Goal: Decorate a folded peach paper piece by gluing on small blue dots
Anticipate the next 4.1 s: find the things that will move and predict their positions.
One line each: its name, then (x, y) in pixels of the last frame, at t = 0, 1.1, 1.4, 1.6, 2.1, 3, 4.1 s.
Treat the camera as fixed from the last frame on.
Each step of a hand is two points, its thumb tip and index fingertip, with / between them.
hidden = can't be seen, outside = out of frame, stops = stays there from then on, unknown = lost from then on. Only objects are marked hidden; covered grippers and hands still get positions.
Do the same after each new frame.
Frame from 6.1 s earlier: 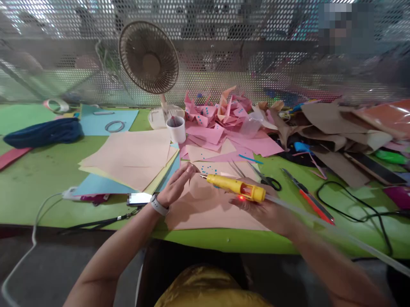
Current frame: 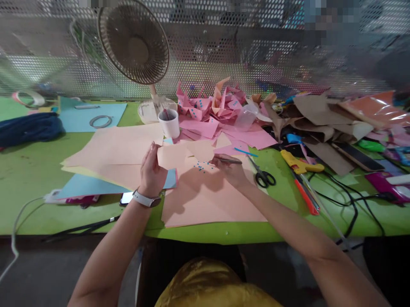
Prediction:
folded peach paper piece: (186, 154) hidden hidden (187, 154) (190, 149) (207, 165) (208, 165)
metal tweezers: (227, 160) (224, 163) (224, 163) (220, 165) (232, 171) (236, 176) (236, 181)
right hand: (213, 161)/(211, 159) (209, 163)/(210, 165) (210, 163)/(210, 165) (210, 167)/(208, 167) (222, 174)/(217, 171) (223, 179)/(217, 171) (222, 183)/(216, 176)

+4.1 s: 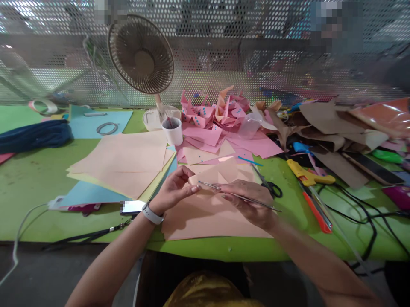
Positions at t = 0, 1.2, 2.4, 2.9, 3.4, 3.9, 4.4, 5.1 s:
folded peach paper piece: (210, 177) (211, 179) (209, 195) (210, 202) (210, 205) (210, 206) (209, 206) (211, 184)
metal tweezers: (240, 196) (236, 180) (239, 193) (240, 195) (238, 195) (239, 190) (226, 189) (237, 179)
small blue dot: (199, 182) (201, 182) (200, 187) (201, 193) (201, 196) (201, 196) (204, 189) (208, 179)
left hand: (199, 188)/(192, 181) (201, 191)/(193, 182) (201, 192)/(195, 185) (203, 201)/(197, 195) (203, 203)/(198, 198) (202, 199)/(196, 197) (201, 199)/(197, 198) (185, 169)/(193, 186)
right hand: (225, 197)/(219, 190) (228, 178)/(224, 178) (224, 194)/(217, 191) (224, 199)/(215, 196) (222, 199)/(214, 199) (225, 191)/(220, 190) (212, 197)/(206, 189) (222, 183)/(217, 174)

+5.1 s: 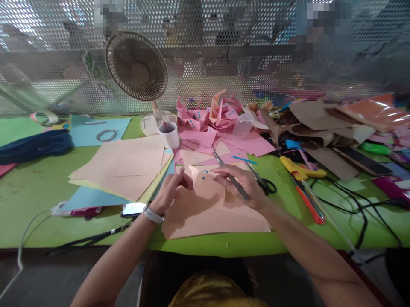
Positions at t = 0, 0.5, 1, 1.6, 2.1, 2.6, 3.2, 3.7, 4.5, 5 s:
folded peach paper piece: (206, 182) (201, 183) (204, 186) (208, 184) (208, 185) (209, 185) (199, 170) (191, 156) (192, 159) (198, 163)
metal tweezers: (231, 177) (222, 179) (226, 178) (224, 177) (224, 179) (227, 178) (235, 165) (231, 170) stops
small blue dot: (203, 178) (202, 179) (202, 180) hidden hidden hidden (186, 163) (174, 155) (174, 155) (179, 159)
left hand: (181, 169)/(189, 185) (201, 181)/(200, 180) (194, 181)/(200, 180) (203, 185)/(202, 187) (204, 186)/(204, 190) (203, 187)/(204, 189) (187, 171)/(184, 170) (176, 165)/(169, 164) (180, 168)/(171, 165) (185, 171)/(179, 173)
right hand: (216, 180)/(211, 173) (210, 183)/(203, 178) (211, 182)/(208, 175) (211, 181)/(207, 167) (210, 183)/(204, 172) (214, 182)/(209, 169) (236, 172)/(230, 170) (268, 179)/(264, 174) (302, 172)/(295, 164) (310, 180)/(305, 169)

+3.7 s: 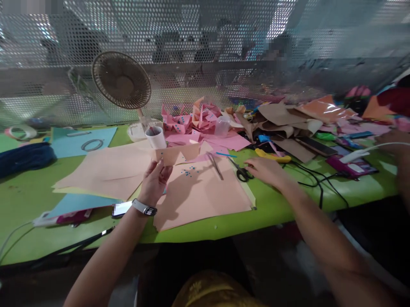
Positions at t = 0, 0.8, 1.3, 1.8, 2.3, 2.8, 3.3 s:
folded peach paper piece: (177, 153) (178, 156) (183, 157) (184, 157) (186, 157) stops
yellow hot glue gun: (270, 156) (267, 157) (271, 159) (247, 162) (203, 166) stops
small blue dot: (161, 153) (161, 153) (165, 155) (169, 156) (174, 156) stops
left hand: (164, 162)/(157, 162) (168, 164)/(159, 162) (172, 165)/(167, 168) (173, 166)/(170, 170) (176, 167)/(174, 166) stops
right hand: (246, 168)/(244, 165) (272, 159)/(266, 154) (280, 166)/(276, 157) unknown

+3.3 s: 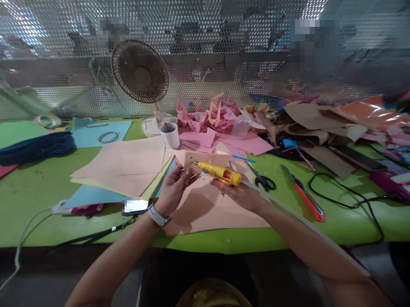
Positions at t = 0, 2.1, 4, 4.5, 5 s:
folded peach paper piece: (206, 159) (205, 160) (204, 161) (201, 157) (191, 152)
yellow hot glue gun: (220, 173) (220, 176) (256, 172) (290, 167) (288, 168)
small blue dot: (191, 158) (192, 159) (191, 156) (185, 154) (175, 149)
left hand: (192, 171)/(191, 167) (194, 172)/(193, 164) (192, 170)/(186, 168) (188, 167)/(180, 166) (180, 162)/(172, 161)
right hand: (219, 174)/(215, 177) (215, 184)/(224, 185) (241, 179)/(238, 174) (286, 176)/(284, 162) (287, 169)/(284, 166)

